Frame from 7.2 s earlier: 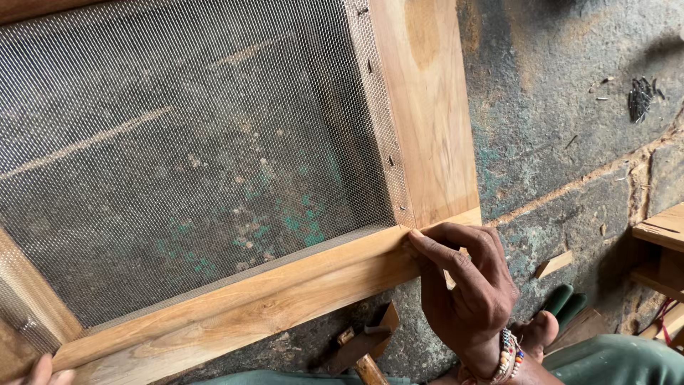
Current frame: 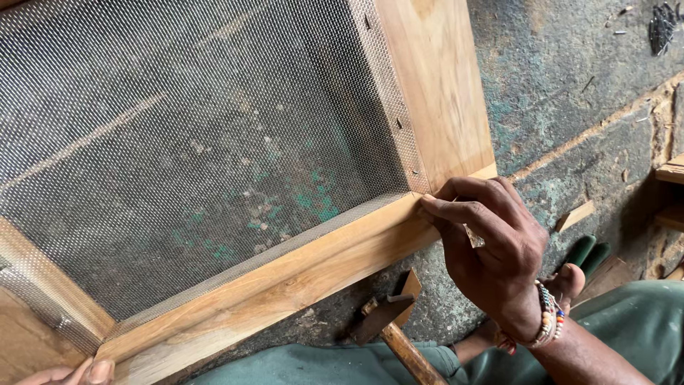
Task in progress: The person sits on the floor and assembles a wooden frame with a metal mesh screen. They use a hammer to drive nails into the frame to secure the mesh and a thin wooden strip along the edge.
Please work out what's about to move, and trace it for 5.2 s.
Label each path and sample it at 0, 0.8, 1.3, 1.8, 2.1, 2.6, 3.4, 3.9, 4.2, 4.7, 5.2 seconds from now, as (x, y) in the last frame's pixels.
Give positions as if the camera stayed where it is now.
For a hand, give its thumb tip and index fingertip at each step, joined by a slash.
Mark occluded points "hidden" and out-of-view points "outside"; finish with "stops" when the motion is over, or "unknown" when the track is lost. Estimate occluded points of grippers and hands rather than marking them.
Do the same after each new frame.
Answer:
thin mitred wooden strip: (262, 276) (257, 247) (259, 234) (242, 272) (271, 284) (268, 281) (266, 280) (261, 272) (266, 274) (264, 271) (262, 270)
small metal nail: hidden hidden hidden hidden hidden hidden (618, 35) (599, 49) (485, 120) (408, 163) (389, 189)
right hand: (428, 207)/(429, 199) (369, 210)/(403, 208) (381, 190)/(387, 185) (367, 201)/(372, 199) (581, 60)/(563, 65) (642, 8)/(637, 11) (620, 36)/(631, 17) (608, 43)/(604, 36) (502, 121)/(499, 110) (414, 170)/(429, 142) (401, 213)/(389, 198)

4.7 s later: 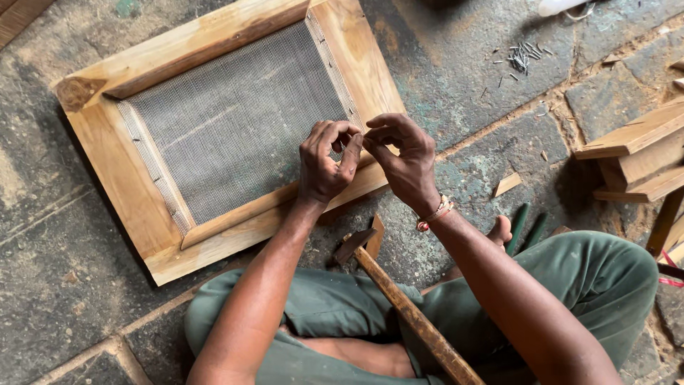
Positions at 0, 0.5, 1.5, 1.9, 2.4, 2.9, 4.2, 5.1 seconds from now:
hammer with wooden handle: (406, 308) (406, 308) (406, 308) (406, 308) (446, 274) (417, 226) (421, 223) (417, 219)
small metal nail: (361, 136) (356, 157) (351, 157) (349, 157) (352, 159) (358, 157) (360, 155) (361, 161)
left hand: (357, 135)/(353, 132) (349, 133)/(347, 134) (344, 146)/(342, 145) (348, 157)/(349, 153) (350, 158)/(350, 157) stops
right hand: (366, 140)/(372, 123) (369, 178)/(359, 166) (358, 176)/(359, 170) (390, 278)/(400, 257) (435, 304)/(436, 278) (426, 266)/(433, 225) stops

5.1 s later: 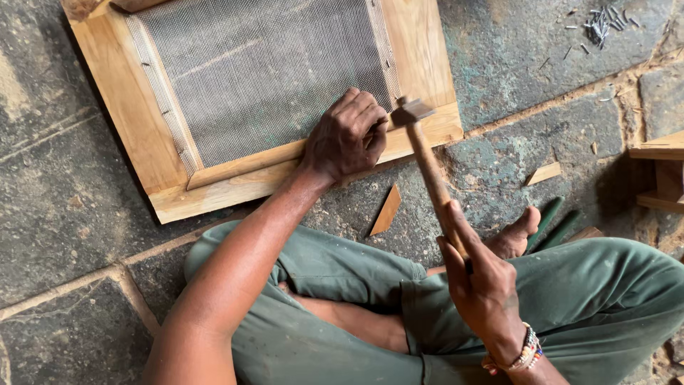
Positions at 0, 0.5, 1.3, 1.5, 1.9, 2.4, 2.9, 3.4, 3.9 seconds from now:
hammer with wooden handle: (440, 197) (440, 198) (439, 197) (439, 195) (438, 194) (438, 193) (457, 195) (441, 194) (447, 199)
left hand: (379, 122)/(378, 123) (380, 124)/(378, 122) (363, 120)/(377, 116) (370, 126)/(376, 121) (363, 126)/(373, 126) (377, 125)/(376, 134) (381, 125)/(377, 135) (374, 120)/(379, 101) (377, 125)/(371, 96)
right hand: (444, 246)/(456, 208) (443, 238)/(452, 203) (442, 237)/(452, 202) (442, 236)/(452, 202) (441, 237)/(453, 204) (444, 245)/(459, 207) (452, 241)/(471, 209) (451, 238)/(467, 210) (445, 233)/(462, 199)

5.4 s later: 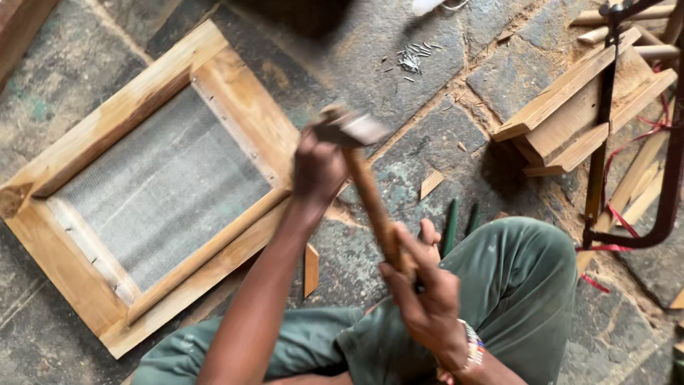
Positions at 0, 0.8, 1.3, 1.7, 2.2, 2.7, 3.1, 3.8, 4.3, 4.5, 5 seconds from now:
hammer with wooden handle: (385, 230) (460, 189) (459, 187) (456, 188) (452, 189) (433, 186) (305, 269) (278, 290) (232, 304) (227, 307) (232, 301)
small metal nail: hidden hidden hidden hidden hidden (188, 223) (136, 294) (175, 274) (170, 271) (171, 274) (163, 279)
left hand: (342, 138)/(345, 124) (384, 89)/(385, 91) (382, 89)/(381, 90) (366, 89)/(368, 98) (381, 92)/(382, 93) (189, 226)/(190, 214) (133, 303)/(129, 293) (172, 280)/(169, 278) (172, 277)/(154, 272) (174, 276)/(156, 271) (162, 283)/(143, 279)
right hand: (388, 268)/(405, 226) (448, 231)/(478, 192) (445, 228)/(473, 188) (443, 228)/(468, 186) (436, 227)/(463, 186) (421, 232)/(445, 185) (334, 298)/(314, 262) (306, 313)/(278, 285) (265, 329)/(232, 301) (261, 330)/(227, 303) (267, 327)/(235, 298)

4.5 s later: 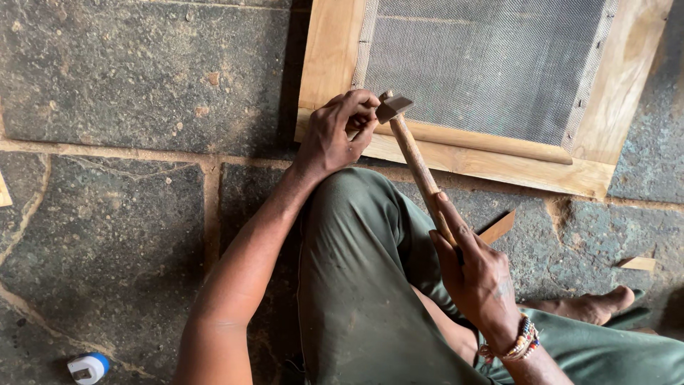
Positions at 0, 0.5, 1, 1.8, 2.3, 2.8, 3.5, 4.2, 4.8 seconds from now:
hammer with wooden handle: (432, 197) (437, 196) (431, 193) (430, 195) (441, 206) (449, 241) (452, 254) (456, 231) (451, 187)
small metal nail: (376, 115) (374, 115) (373, 114) (373, 118) (362, 125) (361, 130) (362, 132) (363, 130) hidden
left hand: (371, 119)/(373, 101) (367, 117)/(361, 98) (366, 116)/(361, 102) (365, 119)/(358, 106) (357, 126)/(351, 110) (353, 131)/(348, 120) (351, 133)/(345, 127) (356, 125)/(346, 124) (366, 124)/(352, 120)
right hand: (438, 240)/(447, 196) (442, 243)/(453, 198) (438, 241)/(448, 196) (436, 242)/(441, 200) (447, 251)/(455, 214) (450, 275)/(464, 244) (447, 279)/(461, 254) (447, 254)/(459, 222) (447, 231)/(458, 198)

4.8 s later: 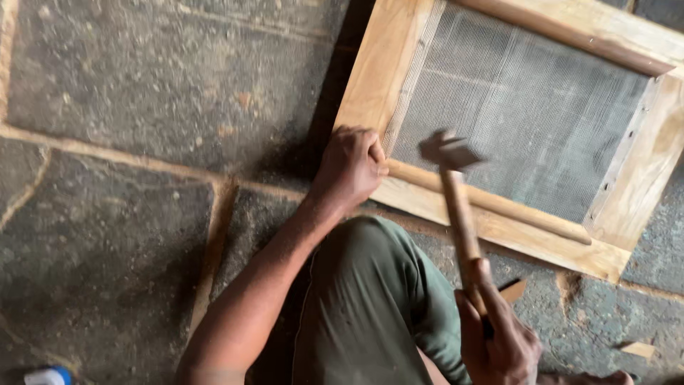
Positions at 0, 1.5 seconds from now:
right hand: (458, 293)/(475, 262) (476, 296)/(490, 254)

